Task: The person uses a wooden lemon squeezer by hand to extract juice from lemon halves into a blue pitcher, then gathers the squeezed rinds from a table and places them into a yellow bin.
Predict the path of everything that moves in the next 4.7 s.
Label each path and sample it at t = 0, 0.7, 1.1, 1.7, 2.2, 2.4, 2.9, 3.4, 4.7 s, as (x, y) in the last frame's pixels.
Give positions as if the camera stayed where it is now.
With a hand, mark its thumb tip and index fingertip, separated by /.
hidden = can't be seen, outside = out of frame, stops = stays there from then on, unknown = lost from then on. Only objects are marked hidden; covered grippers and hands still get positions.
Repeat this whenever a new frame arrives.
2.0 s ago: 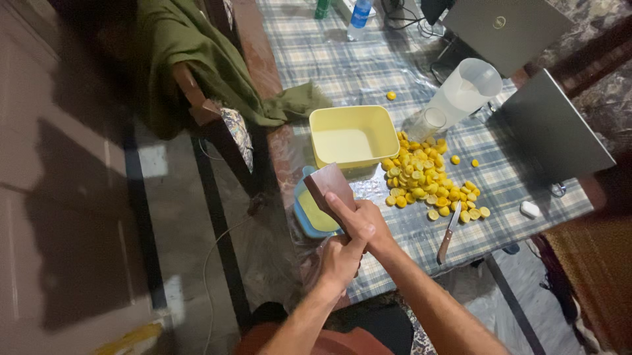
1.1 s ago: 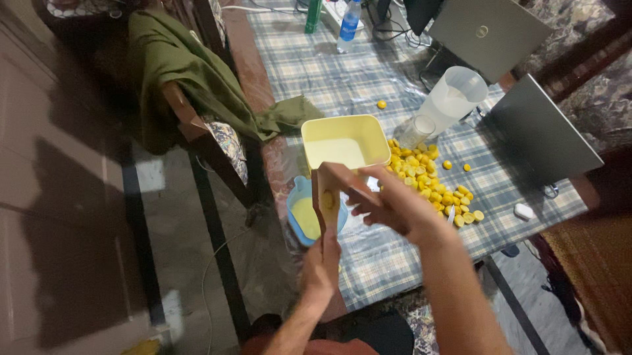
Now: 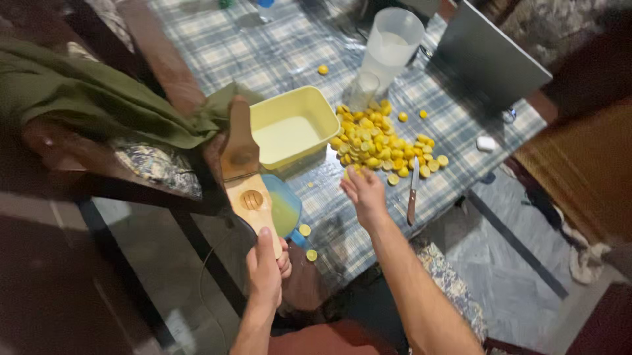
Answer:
wooden lemon squeezer: (251, 192) (265, 190) (267, 187) (267, 187) (278, 194) (272, 197) (272, 197) (280, 197) (273, 188)
lemon half: (305, 230) (324, 191) (262, 199) (267, 201) hidden hidden hidden hidden hidden
left hand: (261, 232)/(282, 248) (274, 232)/(295, 249) (278, 231)/(295, 250) (282, 233)/(297, 254) (289, 226)/(307, 239) (302, 224)/(317, 254) (298, 220)/(318, 243) (308, 221)/(321, 246) (315, 213)/(321, 214)
right hand: (354, 172)/(357, 169) (311, 200)/(317, 188) (273, 205)/(275, 189) (319, 132)/(310, 110) (276, 185)/(277, 214) (263, 200)/(287, 219) (265, 196)/(284, 215) (274, 196)/(297, 215) (276, 176)/(294, 206)

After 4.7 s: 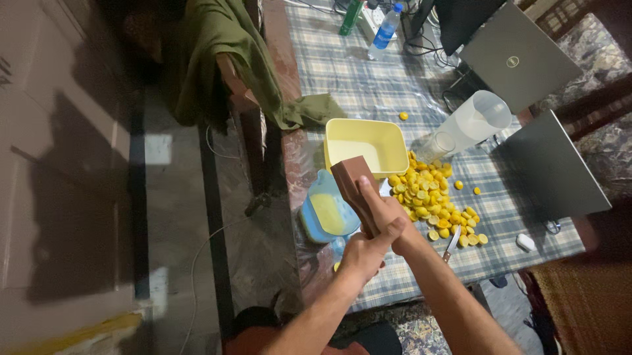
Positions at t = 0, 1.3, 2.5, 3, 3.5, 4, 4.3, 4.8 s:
wooden lemon squeezer: (358, 190) (348, 188) (348, 188) (343, 187) (350, 189) (348, 188) (342, 196) (352, 198)
lemon half: (337, 266) (337, 266) (337, 266) (340, 272) (355, 202) (337, 203) (332, 201) hidden
left hand: (400, 223)/(389, 230) (350, 214)/(368, 230) (337, 224)/(340, 245) (332, 220)/(337, 242) (338, 224)/(339, 247) (337, 225)/(338, 248) (333, 226)/(336, 250) (367, 223)/(364, 247)
right hand: (366, 182)/(362, 215) (361, 185)/(356, 198) (420, 207)/(422, 201) (345, 279)/(345, 267) (367, 210)/(374, 199) (359, 201)/(372, 188) (430, 170)/(387, 175) (353, 189)/(346, 216)

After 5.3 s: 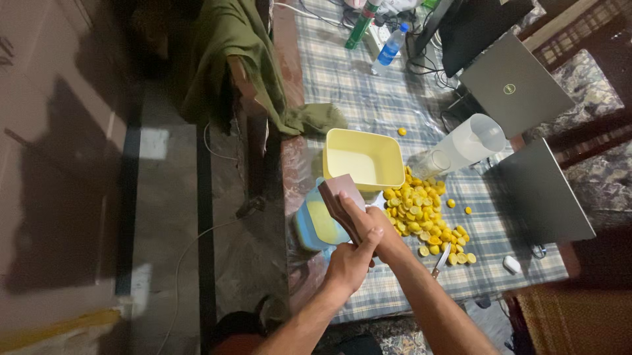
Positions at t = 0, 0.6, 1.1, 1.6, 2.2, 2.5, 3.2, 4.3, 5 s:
wooden lemon squeezer: (345, 204) (342, 207) (346, 210) (363, 193) (342, 197) (356, 198) (375, 216) (395, 232) (367, 207)
lemon half: hidden hidden hidden hidden (341, 207) (351, 209) (404, 224) (452, 232) (432, 247)
left hand: (377, 233)/(370, 265) (379, 243)/(371, 268) (350, 229)/(371, 252) (344, 226)/(342, 245) (325, 218)/(336, 247) (337, 222)/(349, 253) (359, 242)/(372, 273) (387, 252)/(379, 270) (360, 224)/(373, 248)
right hand: (345, 198)/(354, 228) (345, 204)/(352, 234) (373, 198)/(347, 213) (445, 181)/(392, 219) (425, 248)/(429, 244) (396, 237)/(391, 222) (413, 228)/(406, 221) (460, 231)/(455, 229) (441, 244)/(434, 243)

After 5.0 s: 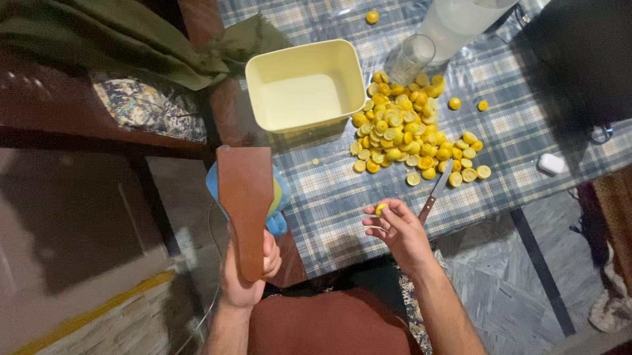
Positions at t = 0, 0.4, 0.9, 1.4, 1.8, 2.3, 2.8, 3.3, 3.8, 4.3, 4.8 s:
wooden lemon squeezer: (246, 202) (235, 210) (324, 201) (338, 198) (340, 204) (346, 194) (341, 192) (335, 193) (338, 191) stops
lemon half: (381, 209) (372, 211) (386, 212) (383, 224) (371, 216) (307, 77) stops
handful of lemon rinds: hidden hidden hidden hidden hidden hidden (397, 115) (384, 105) (302, 76) stops
handful of lemon rinds: hidden hidden hidden hidden hidden hidden hidden hidden hidden (371, 128) (330, 98)
left hand: (231, 232)/(263, 254) (233, 243)/(257, 256) (329, 226)/(308, 232) (345, 217)/(322, 223) (342, 232)/(324, 227) (346, 192)/(333, 175) (366, 202)/(349, 179) (344, 212)/(328, 193) (348, 204)/(336, 187) (353, 204)/(342, 189) (359, 198)/(347, 182)
right hand: (387, 208)/(380, 206) (377, 212)/(371, 209) (394, 212)/(390, 210) (392, 223)/(387, 221) (379, 215)/(376, 213) (372, 129)/(369, 119) (366, 148)/(381, 107) (375, 116)/(381, 111) (399, 115)/(413, 106) (358, 140)/(365, 111) (330, 83)/(346, 66)

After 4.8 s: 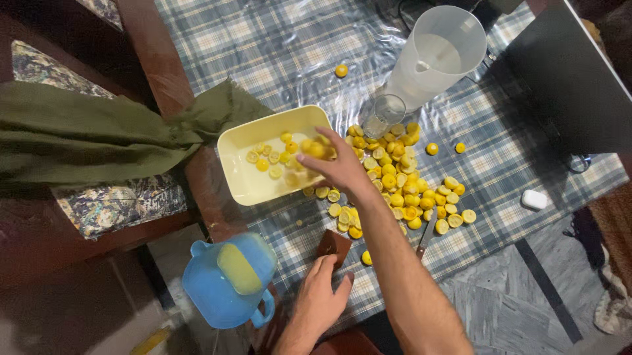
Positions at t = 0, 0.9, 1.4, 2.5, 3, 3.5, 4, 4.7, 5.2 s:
handful of lemon rinds: (310, 158) (288, 161) hidden hidden hidden hidden hidden hidden hidden
handful of lemon rinds: hidden (367, 189) (351, 193) (287, 155) hidden hidden hidden hidden hidden
handful of lemon rinds: hidden hidden hidden (384, 227) (392, 234) (366, 227) hidden hidden hidden
handful of lemon rinds: hidden hidden hidden hidden hidden hidden (366, 173) (359, 192) (300, 165)
left hand: (349, 275)/(335, 254) (366, 182)/(349, 182) (343, 182)/(348, 178) (373, 314)/(387, 298) (386, 235)/(365, 210) (355, 209)/(357, 203) (322, 201)/(310, 196) (345, 176)/(350, 175) (270, 154)/(278, 151)
right hand: (307, 157)/(322, 133) (387, 173)/(390, 168) (367, 171)/(354, 171) (416, 227)/(415, 223) (420, 239)/(423, 228) (383, 209)/(365, 207) (378, 156)/(374, 157) (367, 170)/(358, 173) (345, 134)/(324, 137)

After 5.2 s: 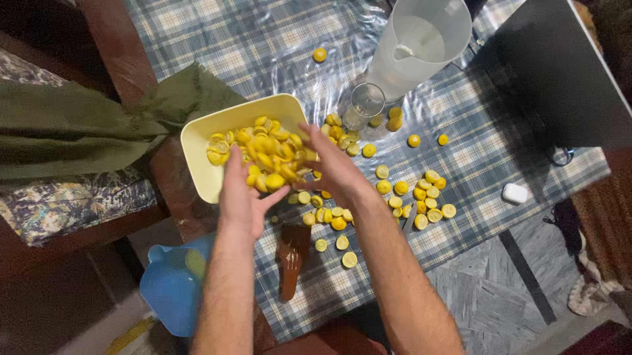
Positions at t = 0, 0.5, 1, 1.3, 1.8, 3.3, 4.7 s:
knife with wooden handle: (407, 227) (407, 227) (407, 227) (407, 227) (407, 227) (407, 227) (485, 203)
handful of lemon rinds: (271, 163) (252, 152) hidden hidden hidden hidden hidden
handful of lemon rinds: hidden hidden (327, 197) (325, 197) (307, 186) (277, 151) (277, 151)
left hand: (234, 153)/(246, 148) (286, 204)/(250, 198) (299, 201)/(286, 190) (304, 182)/(294, 178) (293, 173)/(295, 165) (260, 148)/(250, 142) (390, 242)/(353, 216)
right hand: (317, 131)/(296, 132) (323, 140)/(320, 122) (348, 172)/(341, 161) (337, 165)/(337, 164) (327, 161)/(305, 163) (331, 149)/(316, 141) (483, 214)/(486, 207)

